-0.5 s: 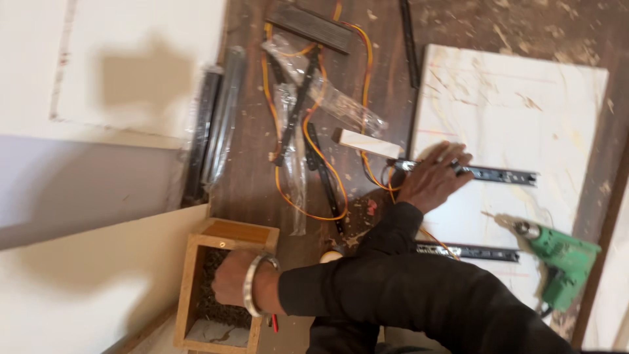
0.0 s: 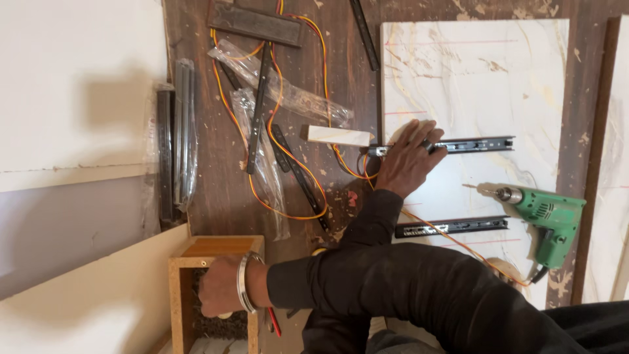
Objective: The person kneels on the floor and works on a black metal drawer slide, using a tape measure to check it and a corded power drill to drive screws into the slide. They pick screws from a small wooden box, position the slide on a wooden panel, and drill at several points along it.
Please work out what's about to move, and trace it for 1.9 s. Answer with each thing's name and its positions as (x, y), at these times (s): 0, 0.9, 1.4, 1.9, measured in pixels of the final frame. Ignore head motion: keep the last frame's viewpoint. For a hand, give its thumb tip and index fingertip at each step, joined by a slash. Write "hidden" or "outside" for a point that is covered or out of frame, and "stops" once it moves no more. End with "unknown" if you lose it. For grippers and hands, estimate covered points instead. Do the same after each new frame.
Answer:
right hand: (224, 300)/(221, 302) (484, 198)/(477, 188) (477, 203)/(473, 193) (481, 203)/(476, 191)

